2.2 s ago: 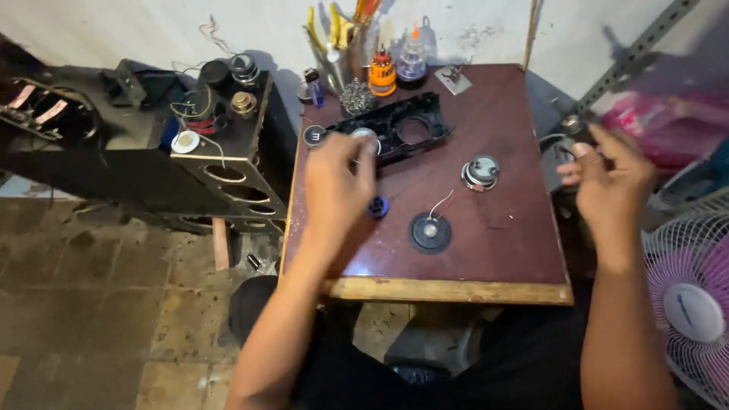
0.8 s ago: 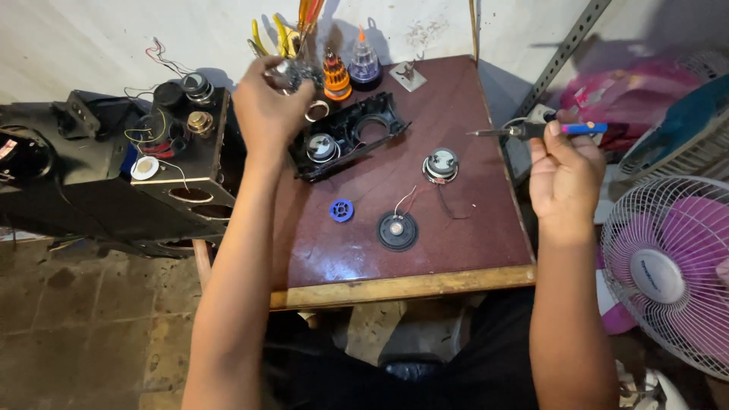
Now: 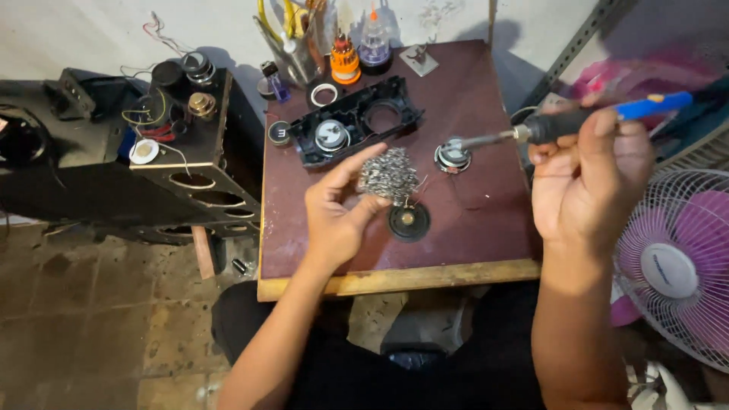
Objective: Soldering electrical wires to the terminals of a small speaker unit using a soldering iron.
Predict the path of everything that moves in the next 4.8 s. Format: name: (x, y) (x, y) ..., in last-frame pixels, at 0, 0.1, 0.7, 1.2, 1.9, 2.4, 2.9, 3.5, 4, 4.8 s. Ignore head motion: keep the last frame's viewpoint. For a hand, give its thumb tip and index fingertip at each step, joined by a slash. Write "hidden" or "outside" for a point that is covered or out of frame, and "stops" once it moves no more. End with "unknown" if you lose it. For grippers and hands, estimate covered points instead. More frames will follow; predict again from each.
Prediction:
blue-handled soldering iron: (569, 122) (563, 133) (530, 143) (532, 147) (518, 139) (513, 144) (505, 147) (518, 144) (503, 154) (496, 159)
left hand: (394, 194)/(379, 149) (394, 195)/(382, 154) (387, 189)/(382, 170) (372, 191)/(386, 170) (371, 187)/(381, 160) (379, 183)/(380, 161) (379, 183)/(377, 157) (378, 184)/(373, 156) (382, 187)/(372, 157) (378, 182)/(366, 155)
right hand: (598, 115)/(583, 112) (586, 127)/(578, 119) (544, 132)/(548, 128) (547, 136)/(551, 133) (527, 128)/(531, 127) (519, 135)/(526, 131) (504, 142)/(511, 136) (525, 143)/(535, 133) (501, 159)/(514, 144) (492, 165)/(503, 151)

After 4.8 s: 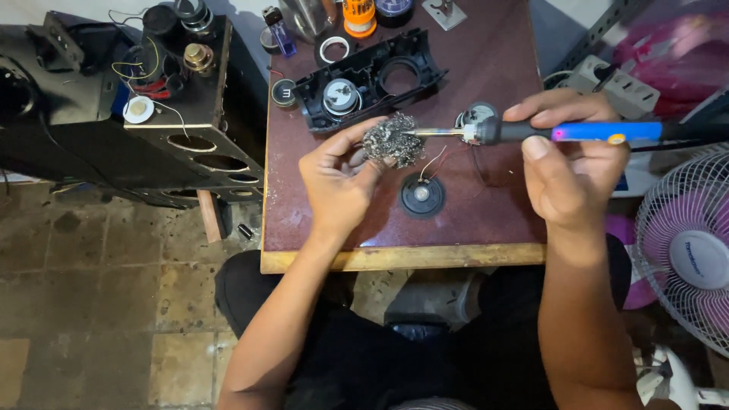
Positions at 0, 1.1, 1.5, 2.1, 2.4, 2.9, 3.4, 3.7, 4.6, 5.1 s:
blue-handled soldering iron: (535, 132) (534, 118) (533, 121) (551, 111) (546, 109) (542, 107) (543, 106) (540, 106) (560, 101) (584, 95)
left hand: (393, 154)/(382, 122) (385, 151)/(387, 128) (386, 153)/(387, 127) (380, 147)/(377, 122) (378, 151)/(379, 123) (382, 149)/(379, 121) (384, 148)/(379, 121) (383, 146)/(379, 122) (367, 152)/(370, 119) (386, 149)/(366, 115)
right hand: (529, 139)/(545, 123) (541, 107)/(542, 108) (536, 111)/(541, 110) (560, 101)/(562, 100) (555, 98)/(560, 98) (552, 96)/(555, 95) (555, 96)/(557, 96) (547, 97)/(548, 96) (575, 92)/(581, 102) (628, 80)/(598, 129)

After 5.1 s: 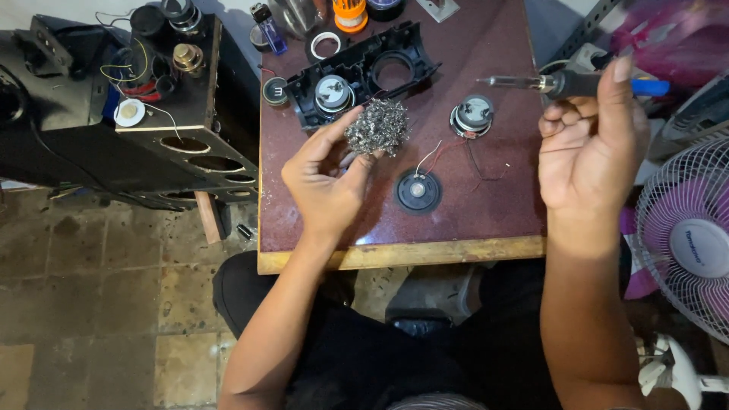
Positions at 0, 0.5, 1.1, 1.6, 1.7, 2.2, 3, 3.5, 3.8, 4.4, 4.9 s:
blue-handled soldering iron: (578, 84) (543, 102) (535, 103) (561, 93) (563, 91) (565, 90) (570, 85) (568, 87) (564, 88) (527, 99) (530, 102)
steel wool ball: (378, 128) (382, 134) (385, 137) (316, 93) (277, 58) (325, 29) (326, 43) (326, 43) (326, 43) (326, 43) hidden
left hand: (378, 146)/(355, 112) (366, 156)/(368, 121) (363, 157)/(373, 123) (325, 111)/(286, 71) (296, 76)/(245, 44) (322, 39)/outside (405, 143)/(403, 143) (371, 160)/(375, 150) (380, 147)/(389, 148) (395, 140)/(401, 128) (396, 144)/(405, 137)
right hand: (622, 67)/(593, 118) (558, 84)/(557, 99) (544, 84)/(550, 92) (573, 76)/(578, 89) (576, 75)/(579, 88) (579, 72)/(577, 87) (593, 68)/(576, 74) (599, 70)/(578, 91) (593, 73)/(574, 93) (556, 90)/(537, 94) (558, 93)/(534, 111)

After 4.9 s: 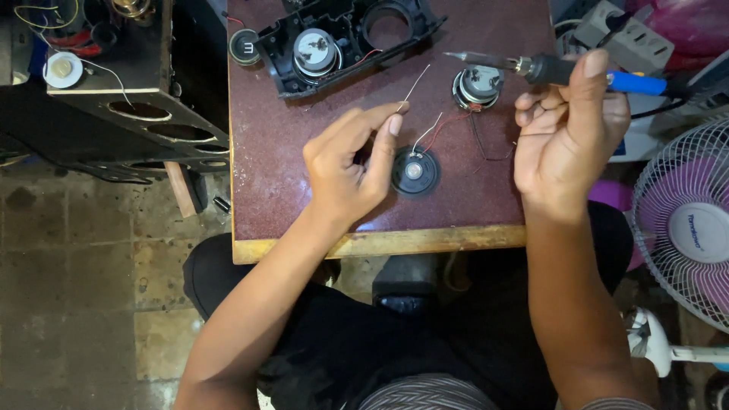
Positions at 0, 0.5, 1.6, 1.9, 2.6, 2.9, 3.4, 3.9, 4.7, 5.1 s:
blue-handled soldering iron: (556, 71) (546, 76) stops
right hand: (594, 61)/(558, 82) (579, 64)/(552, 76) stops

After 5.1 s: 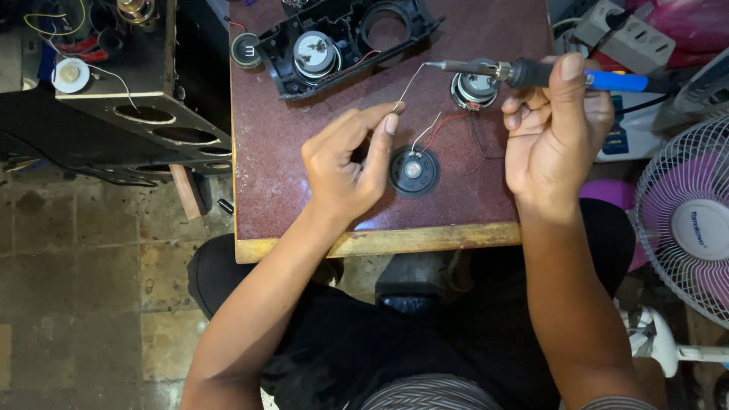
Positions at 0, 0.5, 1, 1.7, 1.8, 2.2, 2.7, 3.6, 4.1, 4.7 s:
blue-handled soldering iron: (538, 74) (535, 74) (536, 73) (537, 74) (537, 74) (538, 74) (536, 74) (538, 73) (577, 62) (623, 49)
short piece of solder wire: (409, 85) (408, 85) (409, 86) (408, 87) (408, 86) (408, 87) (407, 87) (405, 87) (412, 89) (427, 102)
right hand: (570, 63)/(546, 75) (570, 62)/(546, 74) (568, 61)/(546, 74) (571, 63)/(546, 75) (570, 62)/(547, 75) (569, 64)/(546, 74) (569, 63)/(546, 75) (577, 61)/(543, 108) (632, 50)/(585, 93) (678, 45)/(624, 82)

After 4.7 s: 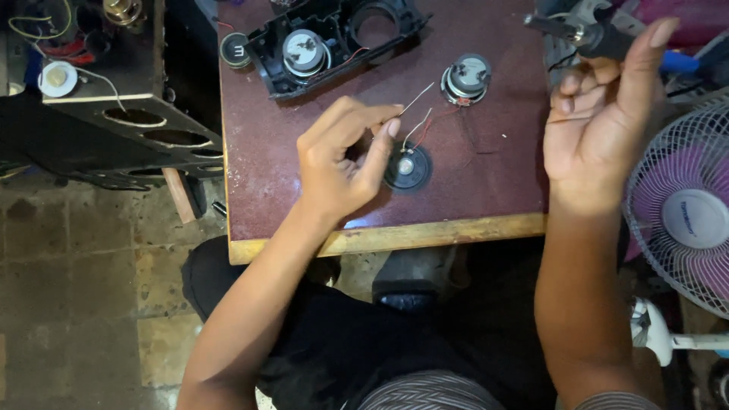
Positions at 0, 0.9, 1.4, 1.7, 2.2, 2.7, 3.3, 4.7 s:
blue-handled soldering iron: (609, 42) (653, 67) (621, 63) (608, 57) (541, 53) (531, 39) (528, 35) (604, 96)
short piece of solder wire: (417, 98) (477, 99) (474, 106) (473, 109) (471, 113) (461, 119) (460, 124) hidden
left hand: (393, 122)/(399, 114) (449, 97)/(460, 101) (448, 103)/(456, 105) (446, 107)/(456, 107) (443, 113)/(451, 115) (440, 119)/(448, 119) (442, 123)/(448, 121) (429, 98)/(432, 102)
right hand: (663, 37)/(612, 74) (691, 58)/(638, 92) (646, 56)/(620, 61) (621, 53)/(610, 36) (501, 76)/(521, 38) (478, 79)/(510, 28) (479, 79)/(509, 28) (615, 88)/(604, 87)

